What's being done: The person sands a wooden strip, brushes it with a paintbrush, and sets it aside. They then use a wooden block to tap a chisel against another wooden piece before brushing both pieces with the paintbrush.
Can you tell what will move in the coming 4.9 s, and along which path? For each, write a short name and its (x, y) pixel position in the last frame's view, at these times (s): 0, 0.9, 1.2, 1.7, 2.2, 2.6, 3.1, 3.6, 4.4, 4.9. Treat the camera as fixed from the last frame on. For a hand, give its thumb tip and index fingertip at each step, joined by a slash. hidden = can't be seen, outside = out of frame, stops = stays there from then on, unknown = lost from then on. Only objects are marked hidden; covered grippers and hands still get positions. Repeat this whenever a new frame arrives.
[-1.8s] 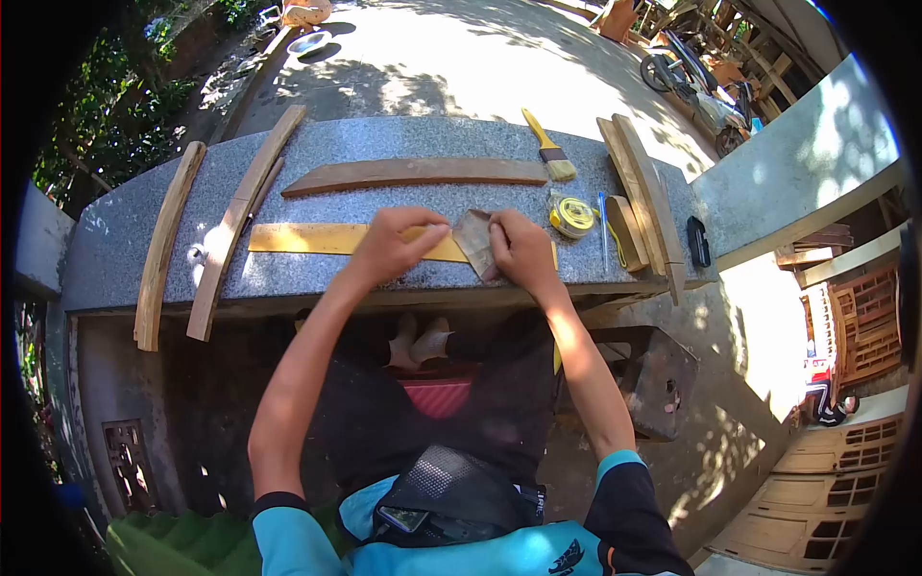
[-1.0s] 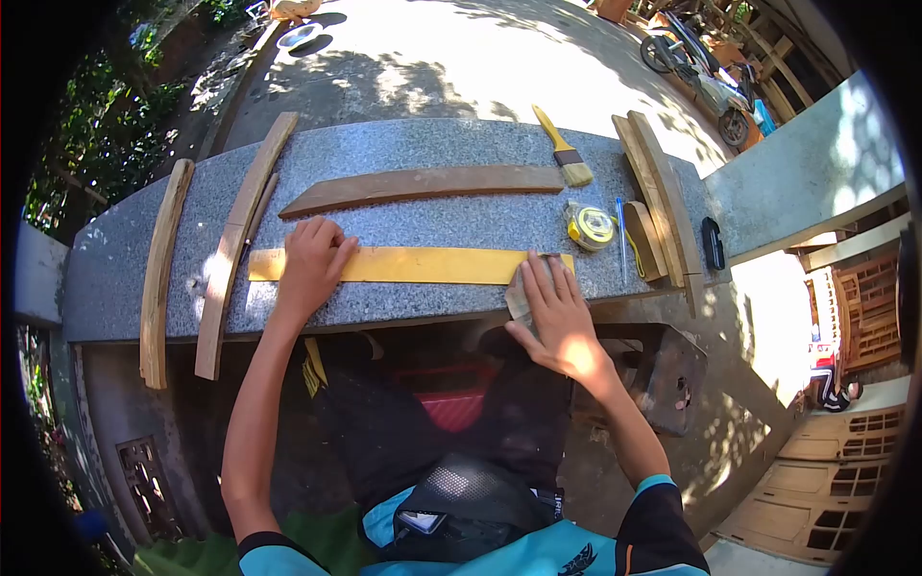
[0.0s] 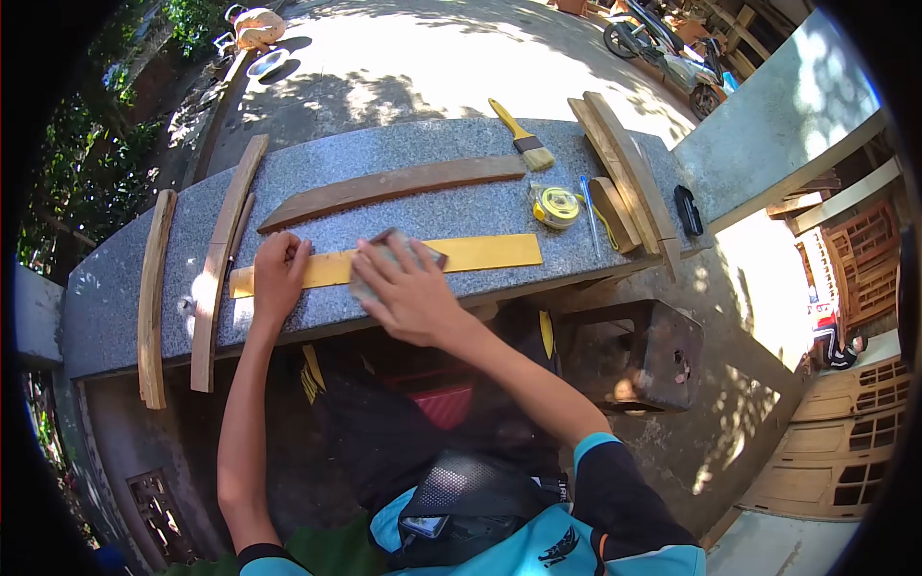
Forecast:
thin yellow wooden strip: (346, 266) (383, 261) (420, 256) (383, 260) (378, 261) (426, 257) (388, 263) (371, 263) (385, 268) (381, 268)
piece of sandpaper: (389, 259) (519, 269) (358, 257) (469, 241) (495, 235) (365, 261) (420, 164) (540, 167) stops
yellow-handled paintbrush: (523, 137) (523, 137) (523, 137) (523, 137) (523, 137) (523, 137) (523, 137) (522, 131) (541, 291) (494, 296)
left hand: (307, 244)/(296, 253) (311, 248)/(309, 246) (314, 244)/(314, 243) (317, 244)/(317, 242) (311, 242)/(312, 242) (310, 244)/(310, 244) (312, 242)/(311, 243) (320, 246)/(309, 252) (316, 242)/(305, 257) (315, 244)/(304, 262)
right hand: (366, 303)/(363, 255) (506, 297)/(499, 259) (344, 300)/(331, 266) (453, 277)/(439, 247) (489, 268)/(472, 241) (364, 321)/(338, 279) (445, 202)/(422, 182) (527, 139)/(537, 127) (521, 285)/(506, 277) (468, 324)/(447, 302)

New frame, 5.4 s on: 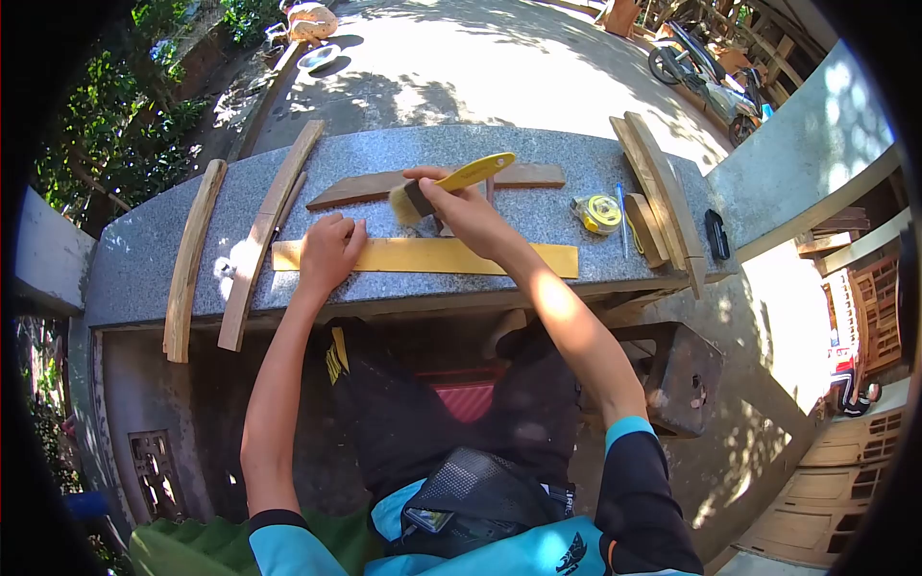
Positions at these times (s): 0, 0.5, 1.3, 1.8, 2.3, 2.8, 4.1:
thin yellow wooden strip: (425, 255) (440, 253) (413, 254) (439, 257) (536, 198) (507, 141) (542, 207)
yellow-handled paintbrush: (444, 184) (451, 294) (262, 248) (323, 229) (423, 185) (294, 218) (387, 167)
left hand: (364, 225)/(350, 241) (434, 313)/(433, 251) (279, 230)/(278, 212) (348, 223)/(348, 214) (462, 177)/(468, 177) (316, 208)/(316, 202) (389, 196)/(384, 195)
right hand: (429, 183)/(413, 180) (437, 321)/(418, 287) (531, 287)/(534, 253) (532, 288)/(539, 247) (604, 178)/(615, 146) (757, 106)/(723, 73) (750, 193)/(731, 164)

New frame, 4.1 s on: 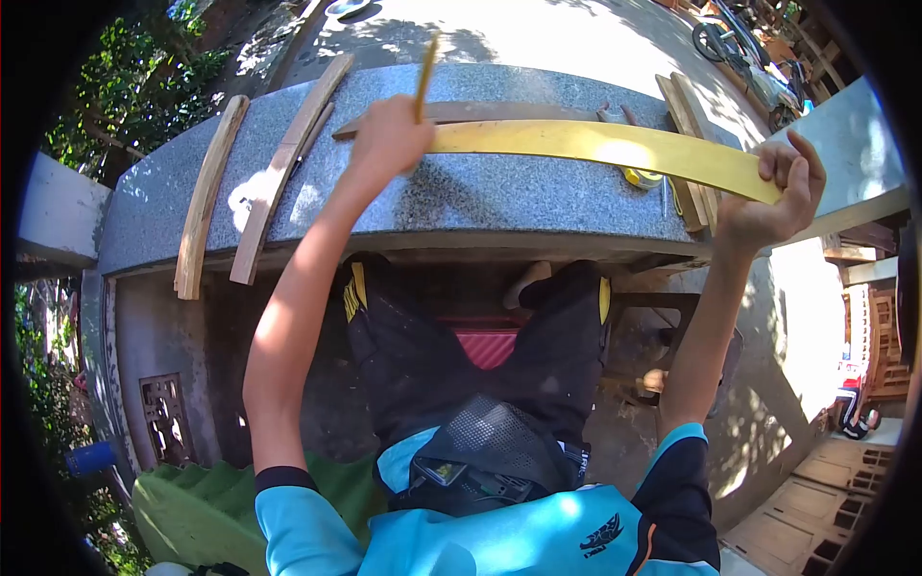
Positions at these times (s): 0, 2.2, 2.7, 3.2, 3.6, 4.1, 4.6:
thin yellow wooden strip: (591, 141) hidden hidden (405, 30) (361, 114) (231, 150) (243, 157)
yellow-handled paintbrush: (422, 94) hidden hidden (493, 188) (520, 157) (524, 156) (623, 179)

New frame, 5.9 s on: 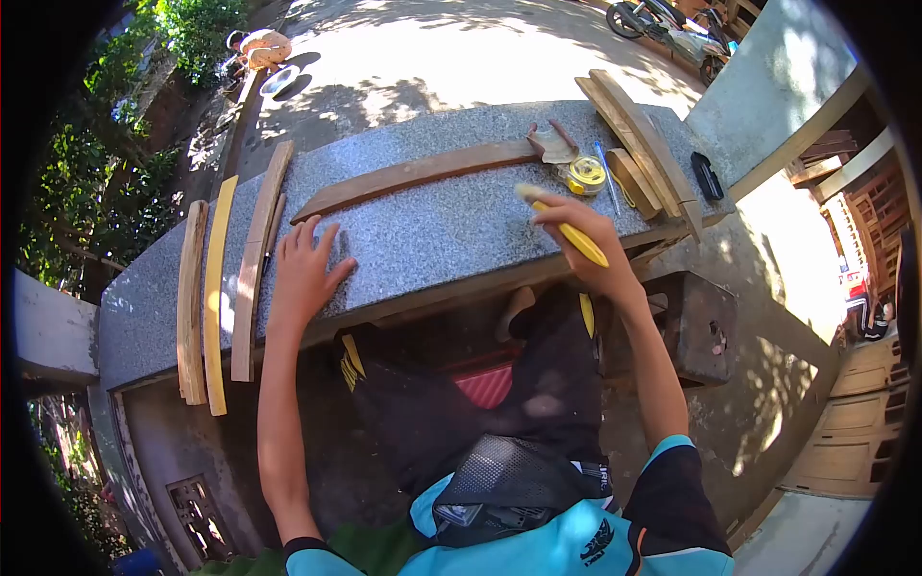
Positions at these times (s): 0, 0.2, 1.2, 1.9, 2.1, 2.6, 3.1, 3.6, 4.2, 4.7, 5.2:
yellow-handled paintbrush: (555, 220) (576, 231) (334, 261) (336, 255) (335, 274) (437, 216) (436, 216) (433, 219) (495, 311) (465, 182) (450, 187)
thick light-brown wooden piece: (189, 301) (189, 301) (189, 301) (189, 301) (189, 301) (189, 301) (188, 300) (188, 292) (391, 203) (446, 240) (434, 229)
left hand: (357, 268)/(341, 232) (451, 323)/(449, 288) (295, 239)/(296, 236) (298, 241)/(297, 237) (299, 242)/(296, 239) (301, 245)/(298, 240) (198, 330)/(175, 328) (190, 314)/(184, 320) (333, 286)/(324, 258) (405, 276)/(404, 236) (410, 252)/(398, 215)
right hand: (547, 235)/(537, 223) (561, 242)/(553, 220) (336, 267)/(325, 258) (331, 265)/(318, 252) (331, 293)/(324, 283) (422, 205)/(433, 212) (420, 204)/(431, 210) (421, 205)/(430, 210) (482, 300)/(479, 302) (500, 148)/(494, 150) (636, 196)/(625, 159)

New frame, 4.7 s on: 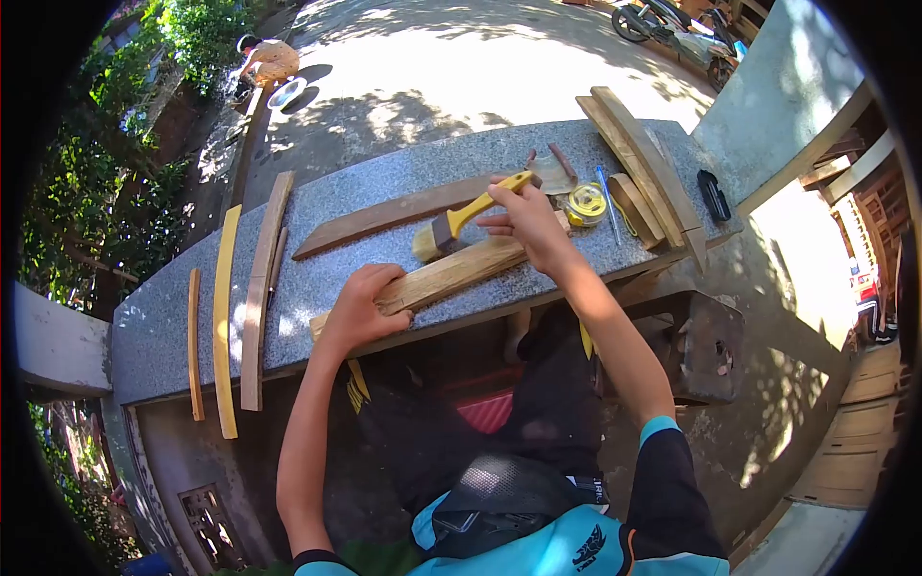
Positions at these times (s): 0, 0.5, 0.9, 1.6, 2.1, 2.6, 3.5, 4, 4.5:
short wooden block: (637, 210) (637, 210) (627, 203) (649, 215) (485, 209) (475, 220) (475, 217) (478, 220) (524, 224)
wooden-handled chisel: (278, 261) (278, 261) (278, 261) (280, 252) (293, 258) (293, 259) (329, 237) (321, 249) (346, 254)
left hand: (402, 316)/(401, 277) (407, 291)/(395, 254) (380, 269)/(365, 247) (274, 283)/(276, 276) (283, 283)/(283, 279) (286, 282)/(283, 276) (315, 194)/(334, 227) (312, 216)/(331, 237) (360, 238)/(368, 259)
right hand: (493, 187)/(489, 187) (637, 225)/(626, 187) (616, 192)/(623, 173) (652, 196)/(655, 165) (500, 227)/(509, 205) (486, 243)/(497, 221) (486, 244)/(499, 224) (490, 247)/(502, 226) (563, 227)/(570, 223)

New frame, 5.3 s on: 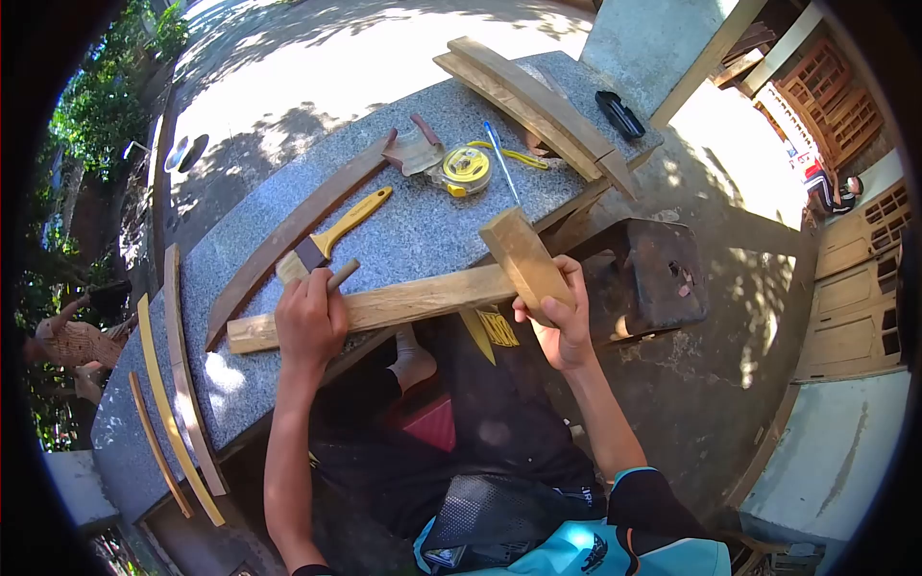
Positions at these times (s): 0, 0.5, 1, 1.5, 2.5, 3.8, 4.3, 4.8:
thick light-brown wooden piece: (396, 304) (361, 295) stops
short wooden block: (526, 265) (357, 206) (364, 202) (361, 203) (141, 310) (178, 280) (156, 269) (181, 250)
wooden-handled chisel: (334, 281) (265, 271) (271, 274) (271, 281) (266, 315) (280, 298) (287, 292) (285, 291)
left hand: (327, 287)/(327, 279) (250, 245)/(271, 246) (264, 250)/(265, 239) (266, 248)/(265, 247) (270, 289)/(281, 303) (283, 276)/(270, 283) (285, 276)/(276, 276) (287, 275)/(282, 280)
right hand: (545, 297)/(549, 261) (368, 216)/(377, 192) (376, 209)/(384, 190) (375, 209)/(383, 190) (174, 336)/(151, 312) (156, 259)/(152, 237) (159, 260)/(158, 238) (191, 249)/(192, 235)

